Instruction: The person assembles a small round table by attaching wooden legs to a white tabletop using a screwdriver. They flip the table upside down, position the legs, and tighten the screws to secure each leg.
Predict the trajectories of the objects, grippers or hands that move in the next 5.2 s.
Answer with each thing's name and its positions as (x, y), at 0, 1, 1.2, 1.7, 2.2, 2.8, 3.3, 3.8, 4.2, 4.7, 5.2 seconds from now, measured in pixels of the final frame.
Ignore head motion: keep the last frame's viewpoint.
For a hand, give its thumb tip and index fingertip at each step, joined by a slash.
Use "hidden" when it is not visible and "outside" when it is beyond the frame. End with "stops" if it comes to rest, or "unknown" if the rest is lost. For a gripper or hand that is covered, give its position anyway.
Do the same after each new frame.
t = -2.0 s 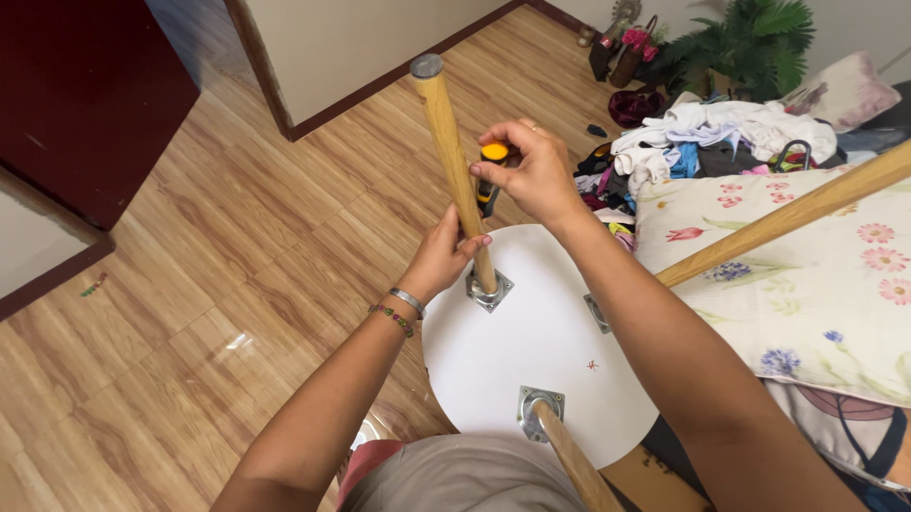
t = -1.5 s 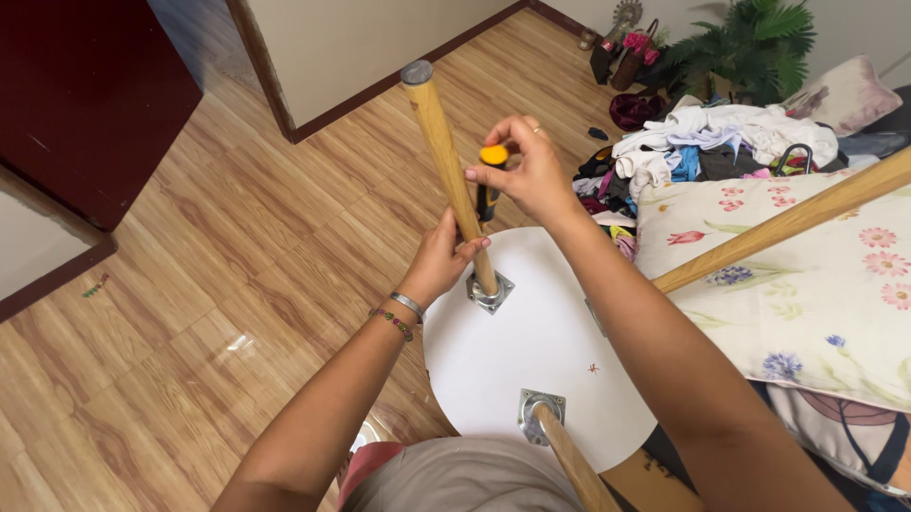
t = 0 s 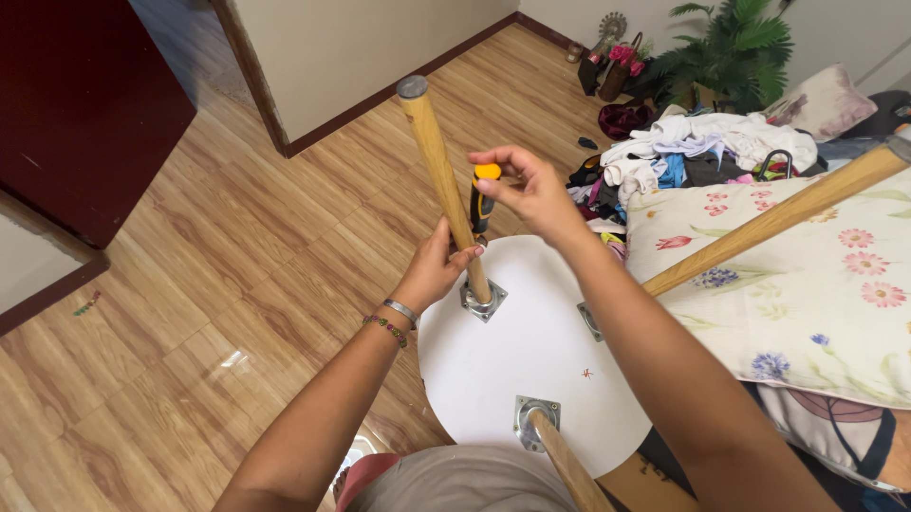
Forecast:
left hand: (482, 247)/(469, 226) (480, 248)/(466, 223) (482, 250)/(468, 219) (482, 250)/(469, 215) (483, 250)/(469, 216) (481, 251)/(468, 224) (481, 249)/(468, 219) (468, 265)/(470, 228) (483, 251)/(468, 232) (464, 243)/(453, 214) (469, 244)/(456, 221)

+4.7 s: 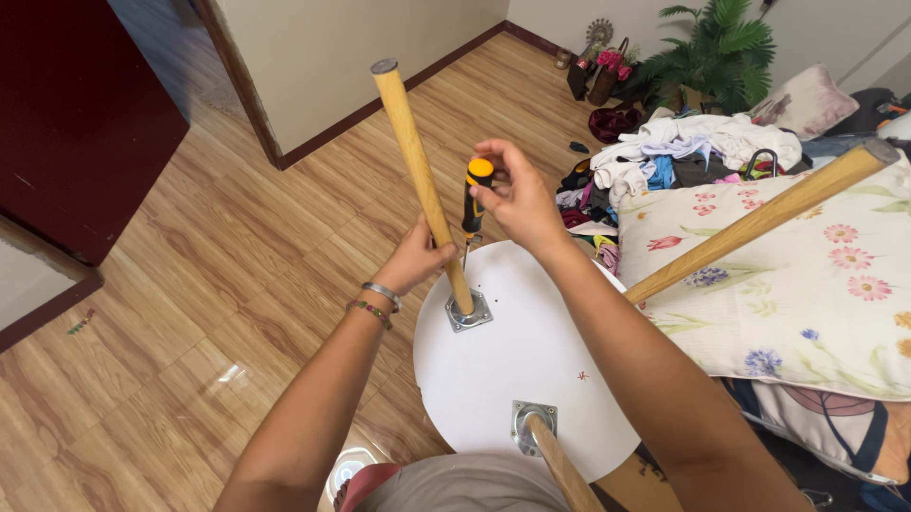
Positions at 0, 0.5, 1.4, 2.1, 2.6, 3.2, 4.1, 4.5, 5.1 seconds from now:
yellow and black screwdriver: (471, 220) (469, 223) (473, 219) (487, 210) (536, 267) (555, 290) (585, 328) outside outside
wooden table leg with metal plate: (426, 192) (425, 192) (442, 199) (439, 203) (438, 203) (440, 203) (405, 176) (460, 165) (514, 210)
left hand: (455, 246)/(443, 218) (459, 246)/(446, 224) (484, 250)/(460, 228) (484, 262)/(455, 248) (478, 267)/(461, 253) (473, 277)/(456, 261) (462, 268)/(461, 252) (533, 287)/(538, 267) (575, 332)/(583, 315)
right hand: (470, 190)/(475, 152) (472, 186)/(469, 156) (478, 185)/(483, 139) (502, 170)/(506, 130) (479, 231)/(473, 229) (467, 276)/(463, 267) (529, 268)/(532, 270) (696, 410)/(695, 416) (678, 502)/(681, 499)

